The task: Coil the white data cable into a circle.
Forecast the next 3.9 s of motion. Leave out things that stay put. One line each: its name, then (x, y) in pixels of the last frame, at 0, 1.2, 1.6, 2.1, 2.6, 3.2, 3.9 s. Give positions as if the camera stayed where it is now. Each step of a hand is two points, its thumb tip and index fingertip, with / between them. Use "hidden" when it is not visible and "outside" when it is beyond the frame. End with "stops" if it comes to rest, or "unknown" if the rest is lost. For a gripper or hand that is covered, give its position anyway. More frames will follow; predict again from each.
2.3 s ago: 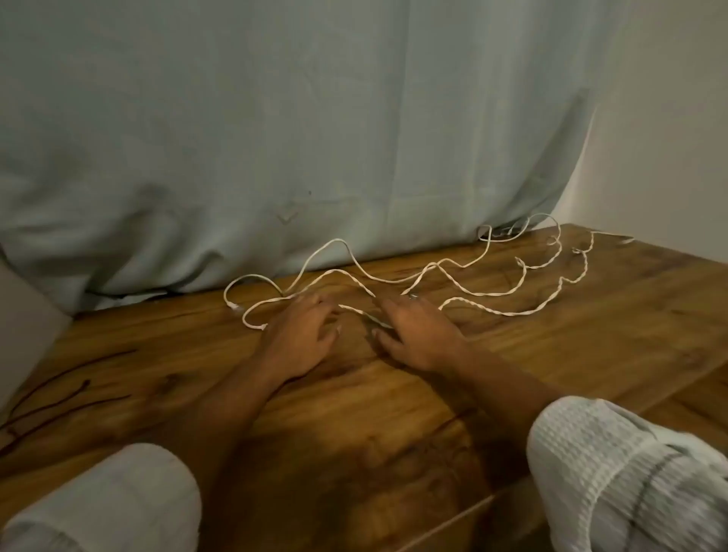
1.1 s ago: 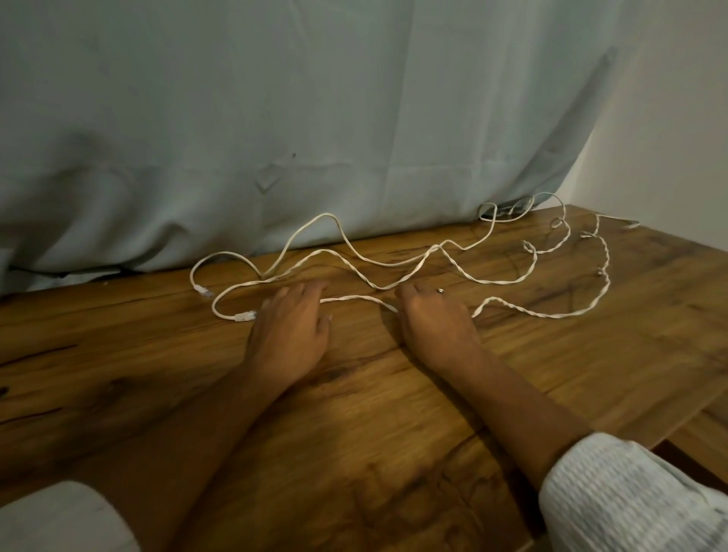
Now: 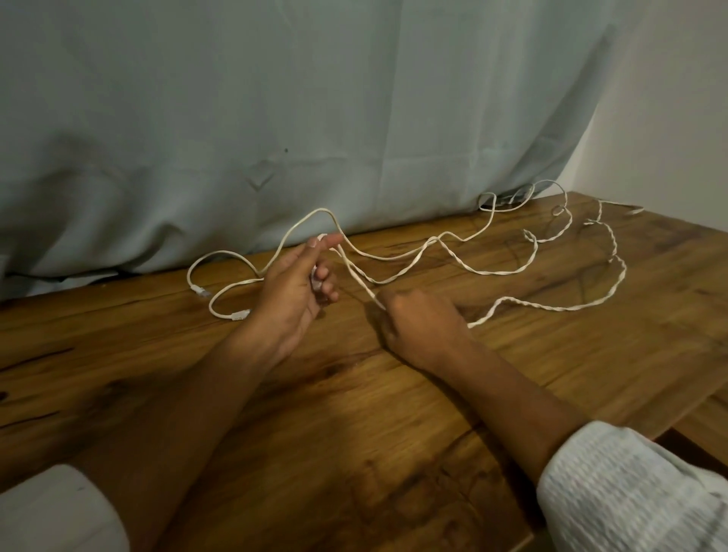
white data cable: (540, 306) (548, 332) (531, 333) (519, 327) (467, 283) (482, 307) (368, 288)
left hand: (320, 241)/(341, 239) (363, 285)/(378, 301) (363, 281)/(353, 307) (365, 267)/(369, 287) (313, 236)/(321, 249) (359, 272)/(370, 296) (364, 270)/(376, 293)
right hand: (377, 309)/(381, 305) (376, 279)/(385, 278) (378, 282)/(381, 307) (387, 269)/(382, 299) (353, 317)/(363, 314) (349, 315)/(354, 302) (385, 276)/(369, 255)

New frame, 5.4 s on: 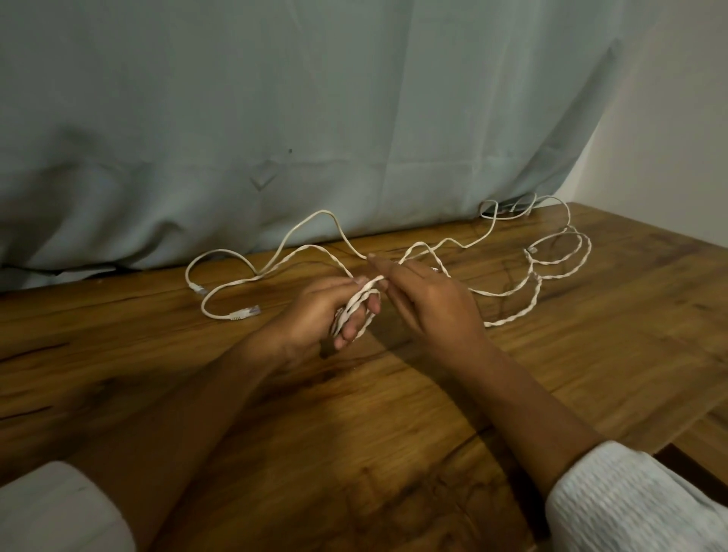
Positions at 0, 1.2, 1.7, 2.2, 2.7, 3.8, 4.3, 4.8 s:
white data cable: (358, 302) (334, 285) (352, 296) (369, 305) (332, 282) (368, 307) (351, 278) (319, 278)
left hand: (361, 279)/(376, 310) (335, 246)/(349, 260) (358, 276)/(361, 302) (377, 279)/(387, 302) (333, 245)/(343, 255) (372, 274)/(386, 307) (334, 242)/(350, 263) (311, 240)/(332, 254)
right hand: (388, 281)/(373, 253) (344, 343)/(344, 329) (372, 294)/(365, 280) (394, 288)/(375, 256) (353, 329)/(361, 323) (396, 282)/(377, 260) (382, 299)/(375, 282) (340, 349)/(346, 341)

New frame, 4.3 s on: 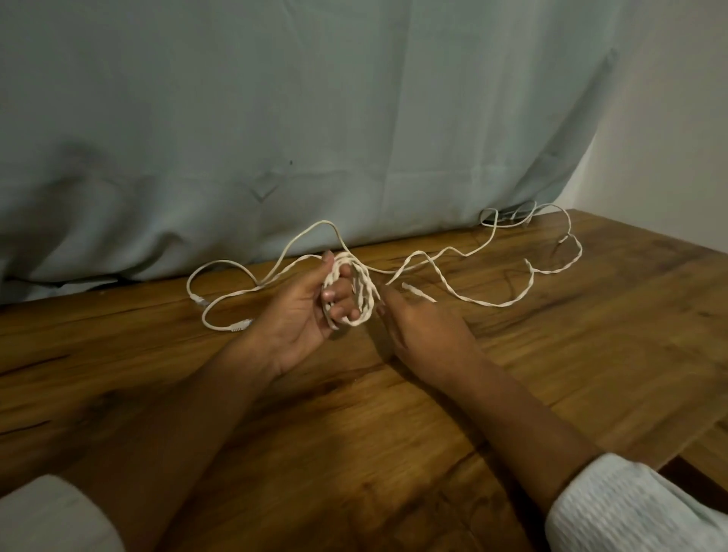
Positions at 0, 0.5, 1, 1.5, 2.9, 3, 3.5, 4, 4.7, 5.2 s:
white data cable: (350, 289) (318, 289) (349, 309) (361, 319) (366, 323) (366, 324) (367, 323) (369, 326) (366, 323) (360, 326)
left hand: (334, 253)/(349, 274) (311, 251)/(331, 264) (361, 290)/(369, 316) (360, 274)/(357, 309) (358, 300)/(354, 286) (356, 300)/(351, 292) (359, 303)/(356, 301) (361, 308)/(359, 290) (360, 306)/(362, 280) (354, 294)/(354, 310)
right hand: (382, 309)/(375, 293) (340, 360)/(347, 353) (368, 304)/(364, 297) (389, 290)/(371, 279) (375, 307)/(380, 302) (375, 307)/(378, 301) (377, 304)/(383, 298) (375, 311)/(383, 308) (372, 312)/(376, 318) (369, 312)/(367, 325)

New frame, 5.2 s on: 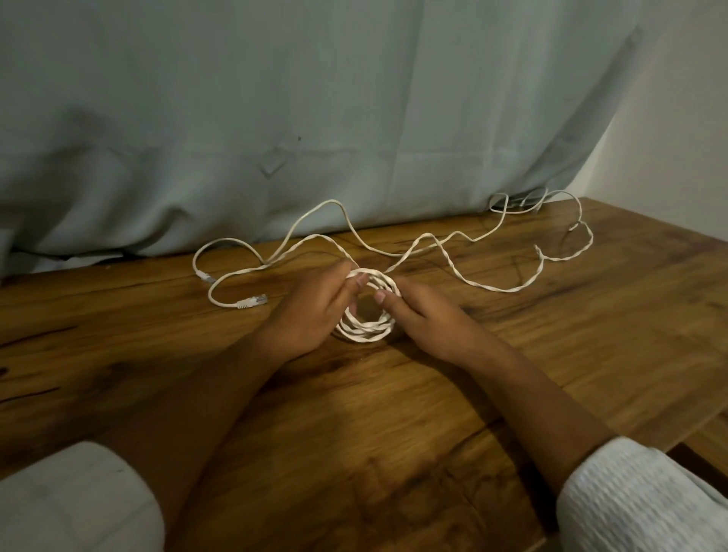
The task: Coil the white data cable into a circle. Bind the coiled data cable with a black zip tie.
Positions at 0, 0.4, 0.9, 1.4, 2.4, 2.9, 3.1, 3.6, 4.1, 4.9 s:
white data cable: (367, 306) (372, 305) (374, 302) (369, 304) outside outside outside (174, 293) (265, 264) (284, 276)
black zip tie: (11, 398) (11, 398) (11, 398) (11, 398) (11, 398) (0, 406) (13, 402) (234, 343) (245, 331) (322, 282)
left hand: (362, 274)/(362, 291) (362, 292)/(355, 297) (357, 290)/(352, 299) (353, 296)/(351, 296) outside outside outside (153, 269)/(164, 300) (245, 241)/(257, 268) (264, 252)/(272, 276)
right hand: (377, 292)/(374, 306) (386, 293)/(394, 297) (393, 290)/(399, 283) (387, 292)/(390, 283) (129, 359)/(131, 356) (11, 393)/(22, 388) (65, 370)/(76, 374) (312, 335)/(311, 331) (302, 317)/(304, 308) (356, 278)/(345, 268)

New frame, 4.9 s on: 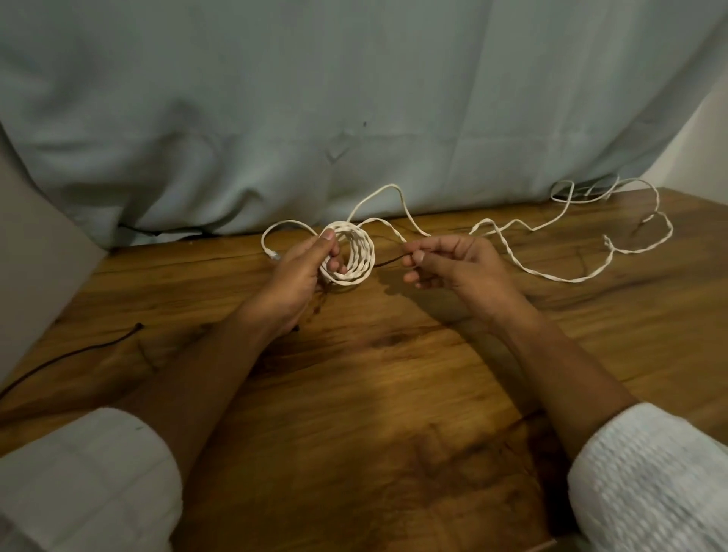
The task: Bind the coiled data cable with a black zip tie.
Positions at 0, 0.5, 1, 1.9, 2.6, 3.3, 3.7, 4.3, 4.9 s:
white data cable: (348, 254) (374, 251) (408, 243) (410, 246) (401, 255) (374, 259) (369, 258) (375, 258) (398, 262)
black zip tie: (379, 264) (417, 310) (414, 310) (413, 337) (416, 327) (392, 245) (392, 245) (411, 262) (419, 307)
left hand: (331, 231)/(338, 254) (359, 230)/(367, 257) (388, 211)/(401, 256) (388, 230)/(401, 243) (389, 227)/(393, 238) (363, 221)/(366, 234) (358, 223)/(362, 232) (368, 228)/(369, 237) (406, 245)/(403, 251)
right hand: (417, 259)/(406, 249) (410, 252)/(408, 240) (406, 258)/(400, 264) (407, 254)/(423, 246) (402, 265)/(412, 255) (435, 224)/(430, 225) (456, 223)/(451, 202) (473, 207)/(466, 202) (433, 246)/(428, 238)

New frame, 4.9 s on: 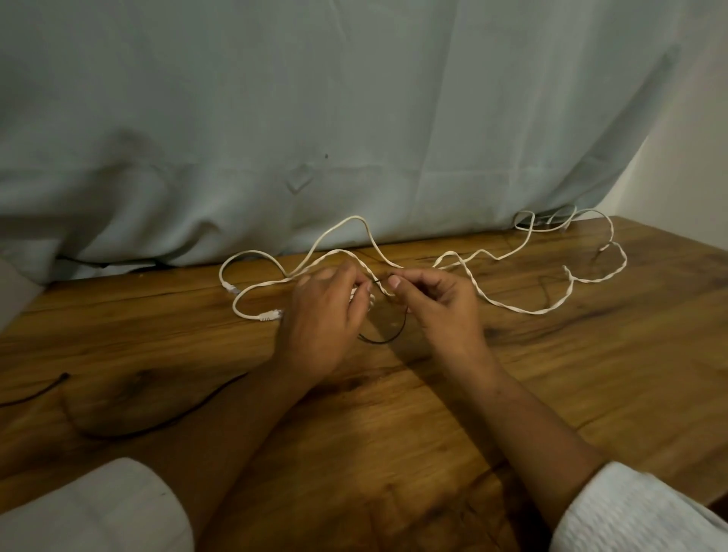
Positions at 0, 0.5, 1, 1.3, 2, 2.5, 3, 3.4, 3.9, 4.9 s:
white data cable: (358, 298) (358, 297) (362, 299) (368, 307) (380, 319) (374, 325) (367, 329) (381, 334) (400, 336) (406, 340)
black zip tie: (384, 341) (380, 344) (381, 349) (381, 354) (388, 337) (383, 322) (402, 255) (444, 247) (457, 253) (440, 262)
left hand: (366, 282)/(364, 286) (364, 281)/(363, 286) (372, 285)/(370, 290) (375, 285)/(374, 293) (383, 283)/(393, 279) (385, 283)/(393, 288) (377, 279)/(380, 288) (392, 290)/(397, 299) (420, 297)/(418, 305) (429, 329)/(435, 305)
right hand: (394, 282)/(389, 273) (389, 285)/(384, 274) (386, 290)/(389, 281) (390, 289)/(387, 284) (410, 272)/(411, 270) (401, 271)/(403, 267) (389, 285)/(384, 272) (425, 262)/(419, 270) (443, 263)/(435, 273) (424, 276)/(419, 287)

